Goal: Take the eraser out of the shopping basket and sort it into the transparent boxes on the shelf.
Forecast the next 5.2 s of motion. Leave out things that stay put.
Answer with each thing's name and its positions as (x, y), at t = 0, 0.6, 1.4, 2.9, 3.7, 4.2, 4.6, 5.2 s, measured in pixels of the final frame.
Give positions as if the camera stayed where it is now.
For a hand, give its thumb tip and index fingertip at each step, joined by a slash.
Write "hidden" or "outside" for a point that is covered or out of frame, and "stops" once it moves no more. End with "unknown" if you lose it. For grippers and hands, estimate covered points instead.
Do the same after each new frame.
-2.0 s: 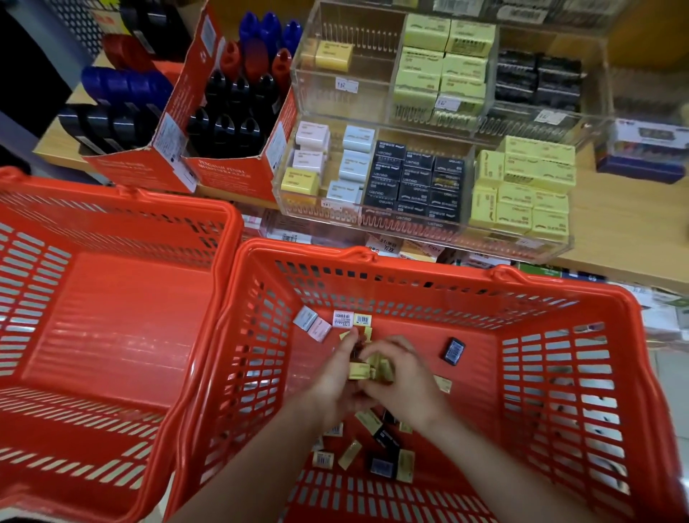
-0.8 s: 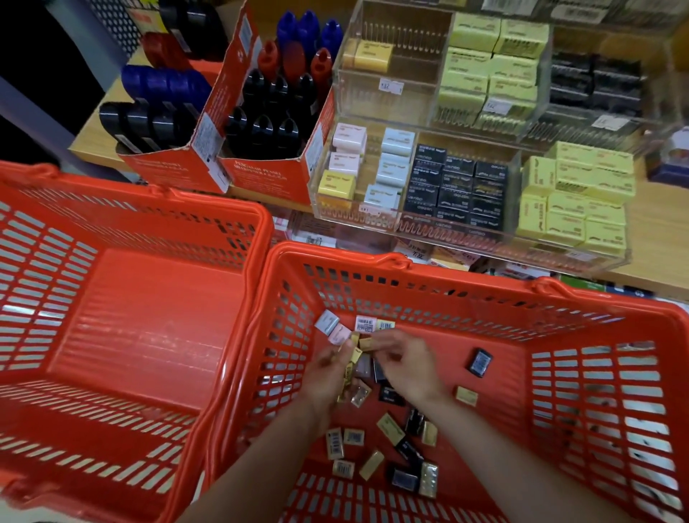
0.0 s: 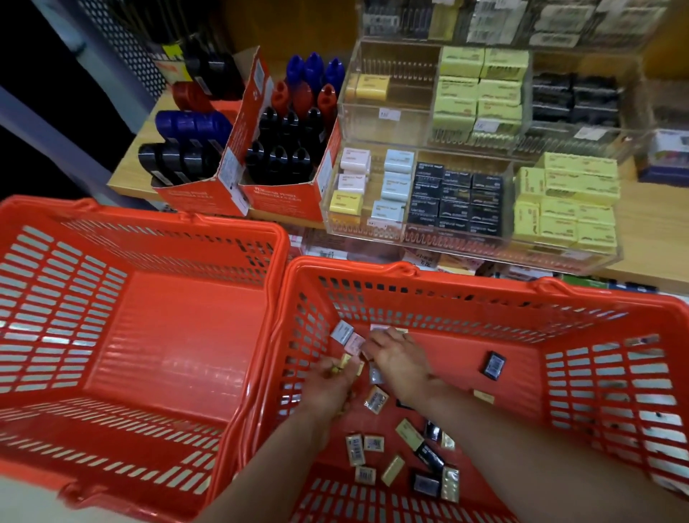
bunch of yellow erasers: (344, 366) (401, 345) (488, 243) (479, 225) (491, 236) (554, 237) (531, 233) (578, 233)
left hand: (358, 358)/(355, 369) (421, 341)/(416, 355) (522, 203)/(511, 223) (521, 183)/(513, 190) (531, 219)/(530, 188) (589, 226)/(608, 193) (552, 188)/(571, 202) (616, 204)/(621, 213)
right hand: (382, 361)/(359, 337) (431, 369)/(423, 338) (644, 228)/(663, 212) (531, 231)/(540, 187) (514, 248)/(535, 123) (612, 215)/(596, 182) outside (672, 223)/(655, 199)

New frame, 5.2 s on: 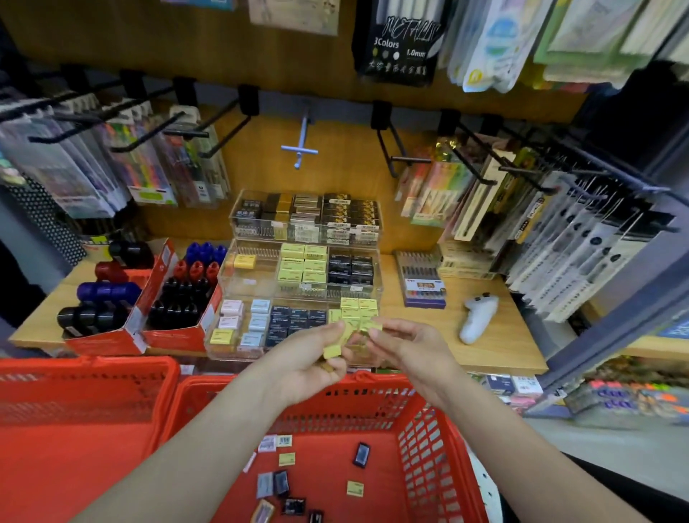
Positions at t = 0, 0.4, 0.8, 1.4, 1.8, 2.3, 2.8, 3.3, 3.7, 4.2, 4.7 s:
bunch of yellow erasers: (338, 343) (318, 351) (308, 334) (313, 351) (307, 334) (317, 338) hidden hidden hidden hidden hidden
left hand: (348, 327)/(356, 331) (337, 327)/(339, 328) (338, 321)/(331, 321) (331, 320)/(337, 325) (318, 344)/(319, 321) (336, 347)/(330, 328) (333, 348)/(319, 317) (332, 346)/(326, 328) (330, 341)/(322, 313) (350, 326)/(360, 304) (334, 338)/(333, 307)
right hand: (370, 335)/(370, 323) (374, 327)/(382, 320) (366, 327)/(376, 323) (364, 333)/(368, 318) (354, 345)/(359, 331) (358, 339)/(360, 327) (378, 340)/(384, 333) (370, 336)/(382, 327) (374, 331)/(385, 326) (351, 315)/(352, 314) (373, 305)/(378, 295)

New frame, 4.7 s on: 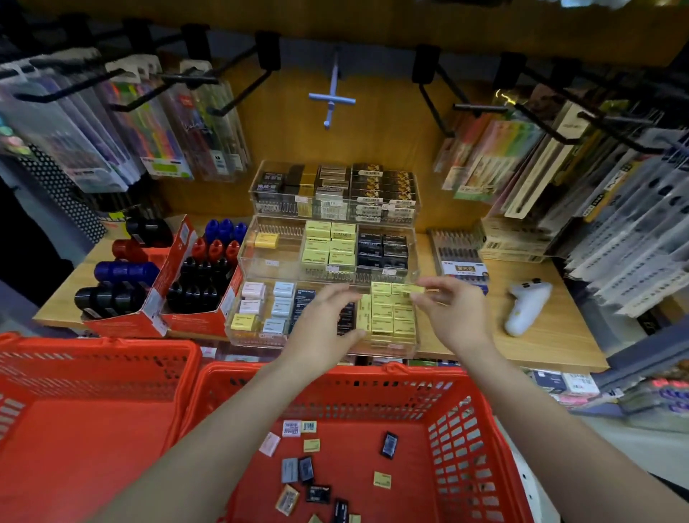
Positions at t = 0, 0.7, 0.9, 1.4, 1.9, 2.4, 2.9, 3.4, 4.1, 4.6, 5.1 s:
small yellow eraser: (382, 480) (382, 480) (382, 480) (382, 480) (367, 486) hidden hidden hidden hidden hidden hidden
yellow barcoded eraser: hidden hidden hidden outside outside outside outside (289, 501) (326, 411) (328, 368) (342, 324)
small yellow eraser: hidden hidden hidden outside outside outside outside outside (345, 403) (393, 368) hidden
small yellow eraser: hidden hidden hidden outside outside outside outside outside (326, 445) (388, 414) (409, 340)
left hand: (364, 328)/(364, 293) (364, 328)/(363, 302) (368, 331)/(363, 299) (297, 498)/(303, 496) (302, 480)/(308, 474) (276, 475)/(281, 468) (285, 467)/(293, 472) (263, 460)/(264, 468) (315, 407)/(318, 415) (327, 373)/(325, 369) (338, 316)/(332, 315)
right hand: (410, 291)/(415, 280) (383, 285)/(387, 278) (388, 286)/(391, 277) (409, 483)/(399, 465) (366, 499)/(365, 485) outside/(342, 489) (265, 516)/(284, 467) outside (340, 415)/(331, 405) (396, 360)/(367, 363) (347, 352)/(349, 299)

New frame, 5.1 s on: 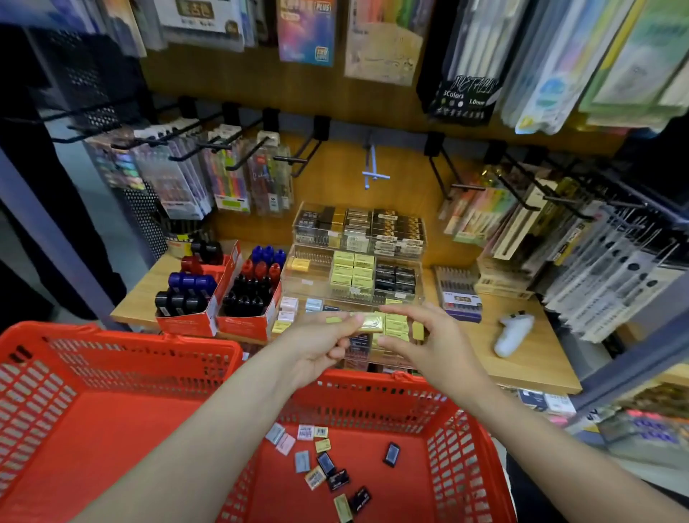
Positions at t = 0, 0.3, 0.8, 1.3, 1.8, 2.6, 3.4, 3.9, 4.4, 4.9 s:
yellow barcoded eraser: (370, 322) (369, 305) (356, 264) hidden hidden hidden hidden hidden hidden hidden
small yellow eraser: (418, 331) (402, 309) (411, 320) (420, 330) (428, 341) (443, 319) (431, 317) (418, 315) stops
left hand: (366, 319)/(359, 320) (357, 303)/(359, 308) (327, 308)/(330, 299) (330, 290)/(336, 292) (386, 327)/(388, 331) (383, 323)/(378, 305) (377, 299)/(378, 306) (387, 303)/(384, 309) (393, 305)/(379, 299) (401, 305)/(388, 300)
right hand: (375, 339)/(376, 305) (372, 313)/(371, 293) (345, 266)/(351, 255) (362, 261)/(361, 264) (390, 346)/(394, 328) (415, 309)/(424, 306) (422, 317)/(421, 307) (413, 317)/(421, 310) (411, 318)/(422, 302) (412, 315)/(421, 302)

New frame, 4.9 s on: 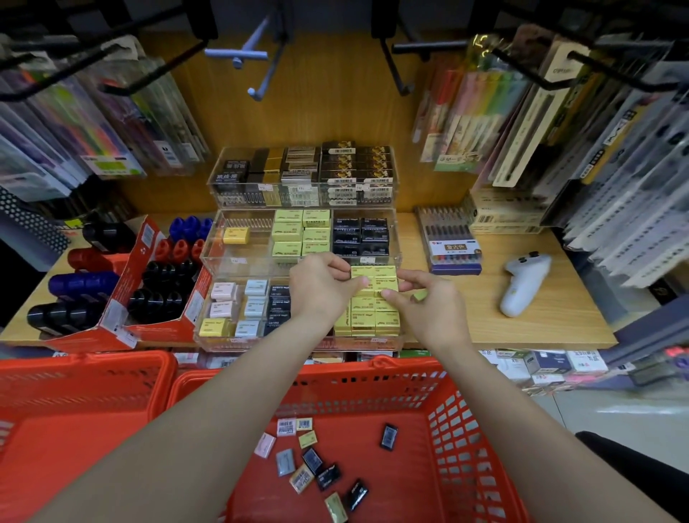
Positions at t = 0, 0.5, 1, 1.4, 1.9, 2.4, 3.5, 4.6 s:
black eraser: (388, 436) (388, 436) (388, 436) (388, 436) (388, 436) (388, 436) (264, 494) (294, 398)
black eraser: (327, 476) (327, 476) (327, 476) (327, 476) (327, 476) (327, 476) (327, 476) (330, 397)
black eraser: (355, 495) (355, 495) (355, 495) (355, 495) (355, 495) (355, 495) (357, 501) (340, 394)
left hand: (369, 273)/(351, 269) (366, 305)/(369, 294) (324, 292)/(317, 290) (343, 286)/(335, 287) (345, 276)/(334, 289) (307, 465)/(311, 478) (263, 472)/(270, 475) (308, 396)/(311, 387)
right hand: (384, 285)/(397, 264) (374, 315)/(389, 293) (416, 297)/(414, 287) (394, 288)/(398, 274) (397, 276)/(405, 267) (399, 458)/(396, 453) (367, 508)/(349, 487) (325, 415)/(327, 391)

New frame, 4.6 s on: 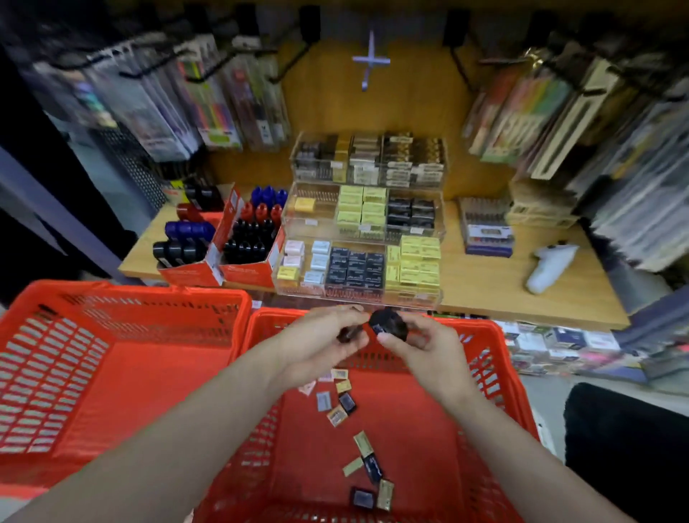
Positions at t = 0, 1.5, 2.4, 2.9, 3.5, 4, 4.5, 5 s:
black eraser: (348, 333) (353, 224) (365, 220) (392, 200) (416, 210) hidden hidden hidden
black eraser: (385, 324) (375, 216) (427, 197) hidden hidden hidden hidden hidden
black eraser: (392, 324) (403, 200) hidden hidden hidden hidden hidden hidden
left hand: (369, 320)/(371, 315) (370, 220)/(367, 210) (377, 226)/(374, 202) (392, 201)/(391, 188) (380, 213)/(387, 206) (367, 235)/(383, 214) (320, 428)/(322, 429) (362, 462)/(352, 441)
right hand: (379, 339)/(383, 319) (409, 200)/(410, 190) (430, 206)/(432, 189) (426, 193)/(427, 178) (417, 210)/(420, 195) (405, 207)/(407, 199) (402, 428)/(401, 425) (368, 477)/(392, 463)

